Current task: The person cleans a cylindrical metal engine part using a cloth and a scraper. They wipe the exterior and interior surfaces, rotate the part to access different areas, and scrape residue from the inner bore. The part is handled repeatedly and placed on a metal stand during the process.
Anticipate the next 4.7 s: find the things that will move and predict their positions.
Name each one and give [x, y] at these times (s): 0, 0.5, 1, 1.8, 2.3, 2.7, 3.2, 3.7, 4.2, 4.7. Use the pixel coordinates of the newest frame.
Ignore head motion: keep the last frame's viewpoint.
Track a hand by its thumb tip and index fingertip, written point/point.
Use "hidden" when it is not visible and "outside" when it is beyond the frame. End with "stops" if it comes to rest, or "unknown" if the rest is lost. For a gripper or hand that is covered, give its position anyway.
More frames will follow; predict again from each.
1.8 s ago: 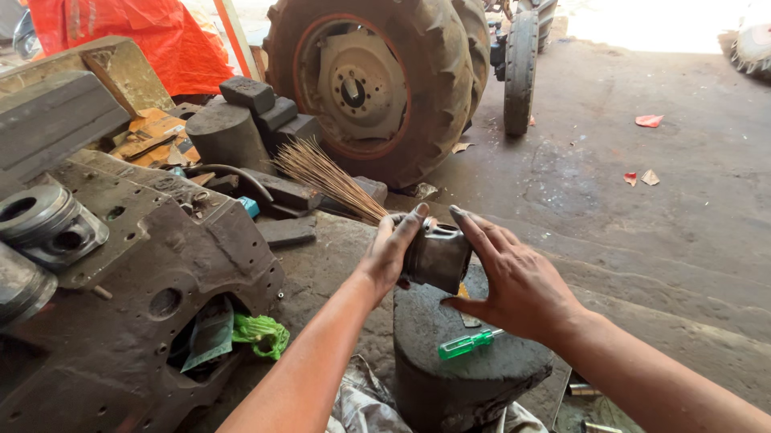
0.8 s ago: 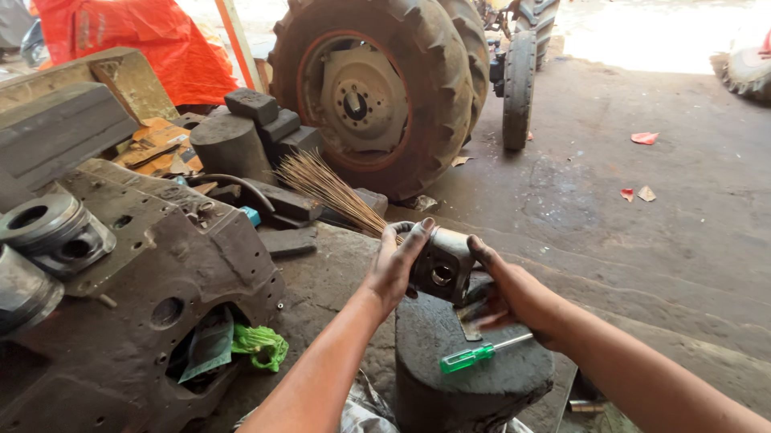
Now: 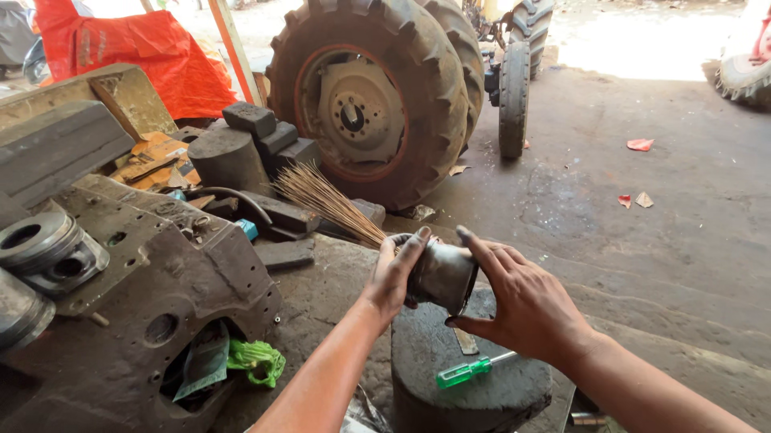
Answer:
grey metal engine piston: [441, 275] [442, 275] [435, 261] [445, 268] [454, 270] [454, 265] [447, 267] [444, 274] [442, 277] [448, 273]
left hand: [422, 231]/[418, 240] [420, 232]/[415, 239] [415, 227]/[408, 229] [426, 231]/[421, 230] [435, 236]/[426, 221] [438, 234]/[438, 227] [428, 233]/[434, 233] [431, 231]/[436, 231] [426, 232]/[432, 246] [433, 232]/[437, 231]
right hand: [453, 323]/[471, 231] [461, 310]/[485, 209] [443, 290]/[482, 224] [450, 315]/[469, 230] [495, 246]/[455, 269] [490, 237]/[466, 257] [446, 287]/[466, 252] [454, 317]/[469, 234] [449, 331]/[470, 231] [457, 279]/[474, 242]

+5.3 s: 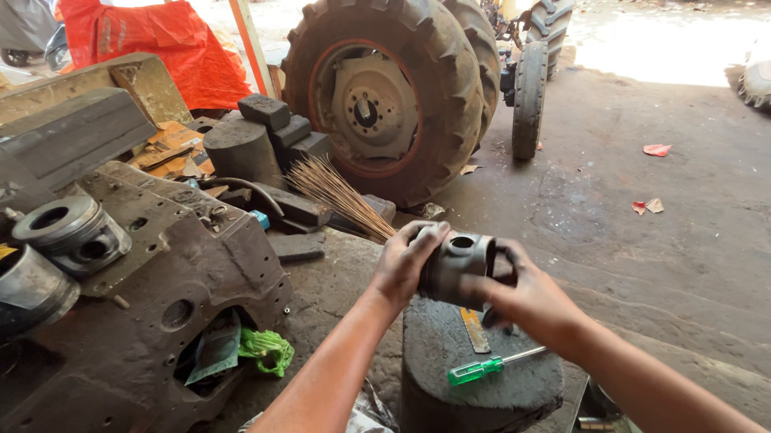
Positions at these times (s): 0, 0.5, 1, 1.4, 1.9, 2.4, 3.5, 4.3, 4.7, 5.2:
grey metal engine piston: [458, 267] [462, 271] [452, 265] [445, 288] [456, 267] [458, 265] [464, 264] [463, 264] [462, 277] [486, 273]
left hand: [441, 227]/[447, 229] [450, 226]/[453, 230] [441, 219]/[438, 227] [443, 234]/[451, 258] [441, 220]/[445, 231] [473, 251]/[457, 221] [462, 244]/[448, 228] [447, 227]/[447, 226] [455, 243]/[441, 240] [501, 315]/[465, 219]
right hand: [467, 281]/[484, 253] [469, 310]/[488, 229] [461, 322]/[491, 214] [470, 333]/[464, 258] [464, 299]/[482, 248] [512, 240]/[459, 263] [489, 248]/[477, 256] [475, 257]/[491, 246] [485, 265]/[474, 259] [523, 235]/[483, 283]

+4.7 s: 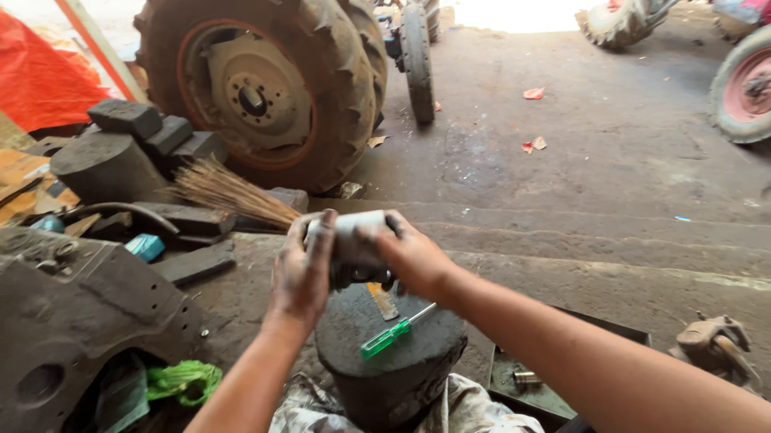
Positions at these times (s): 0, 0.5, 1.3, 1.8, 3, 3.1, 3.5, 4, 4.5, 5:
grey metal engine piston: [352, 247] [369, 236] [386, 249] [387, 228] [382, 235] [379, 241] [382, 231] [377, 236] [377, 239] [369, 237]
left hand: [331, 213]/[326, 214] [388, 274]/[329, 185] [332, 217]/[357, 227] [378, 279]/[333, 191] [377, 282]/[336, 198] [380, 282]/[338, 206] [387, 268]/[327, 196] [379, 275]/[341, 206] [374, 262]/[351, 215] [346, 222]/[337, 224]
right hand: [366, 228]/[363, 225] [398, 189]/[374, 247] [399, 205]/[390, 252] [415, 185]/[396, 236] [408, 193]/[390, 243] [406, 196]/[391, 246] [398, 194]/[386, 240] [402, 197]/[389, 246] [406, 195]/[380, 243] [383, 217]/[378, 209]

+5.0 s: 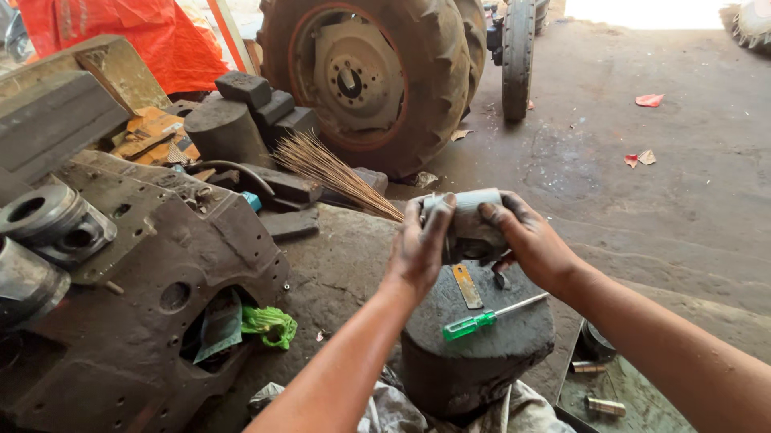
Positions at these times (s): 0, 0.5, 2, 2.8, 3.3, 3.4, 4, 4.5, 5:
grey metal engine piston: [466, 226] [454, 237] [446, 267] [446, 268] [447, 272] [448, 272] [448, 268] [417, 225] [436, 261]
left hand: [447, 207]/[434, 209] [444, 209]/[438, 210] [445, 245]/[423, 233] [433, 300]/[428, 238] [428, 253]/[406, 224] [434, 292]/[416, 221] [432, 265]/[422, 253] [442, 242]/[398, 193] [438, 294]/[433, 219]
right hand: [487, 207]/[479, 200] [456, 277]/[469, 189] [450, 307]/[441, 226] [449, 307]/[442, 237] [452, 308]/[441, 235] [452, 307]/[439, 235] [450, 305]/[443, 234] [430, 262]/[429, 228] [443, 291]/[441, 229]

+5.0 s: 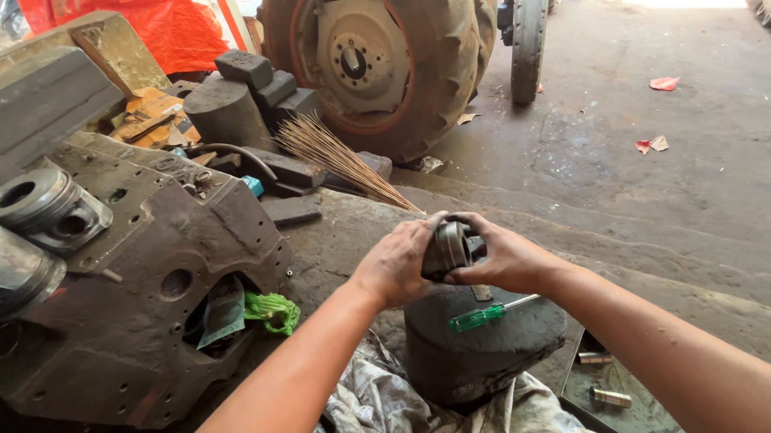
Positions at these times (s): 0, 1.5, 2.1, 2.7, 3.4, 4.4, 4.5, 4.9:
grey metal engine piston: [443, 250] [436, 256] [436, 258] [436, 256] [436, 254] [432, 255] stops
left hand: [445, 284]/[441, 207] [429, 288]/[436, 227] [426, 287]/[431, 227] [429, 287]/[433, 227] [425, 285]/[432, 226] [418, 286]/[424, 225] [419, 281]/[424, 221] [416, 278]/[420, 219]
right hand: [451, 281]/[448, 217] [452, 251]/[473, 218] [440, 300]/[439, 221] [441, 290]/[448, 221] [439, 273]/[446, 204] [441, 295]/[427, 214] [439, 284]/[445, 215] [434, 291]/[434, 210]

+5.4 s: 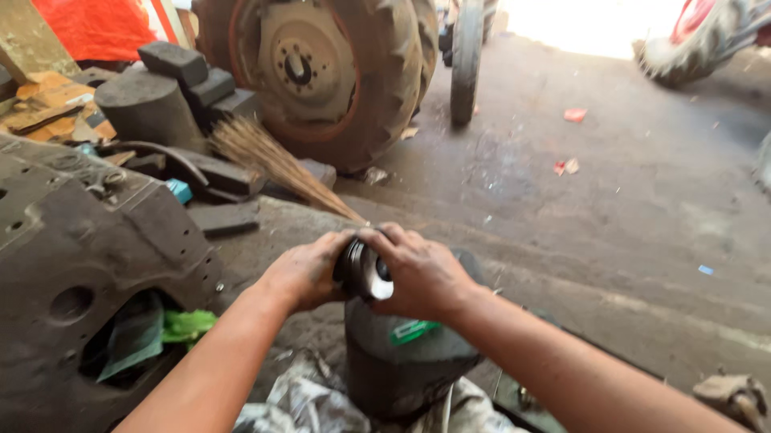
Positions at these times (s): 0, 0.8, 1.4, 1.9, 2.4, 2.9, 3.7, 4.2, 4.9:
grey metal engine piston: [363, 267] [376, 263] [376, 262] [375, 264] stops
right hand: [371, 311]/[361, 232] [365, 273]/[393, 229] [381, 297]/[379, 220] [371, 302]/[378, 221] [372, 305]/[372, 230] [374, 306]/[375, 231] [382, 291]/[386, 212] [383, 305]/[380, 223] [379, 269]/[406, 243]

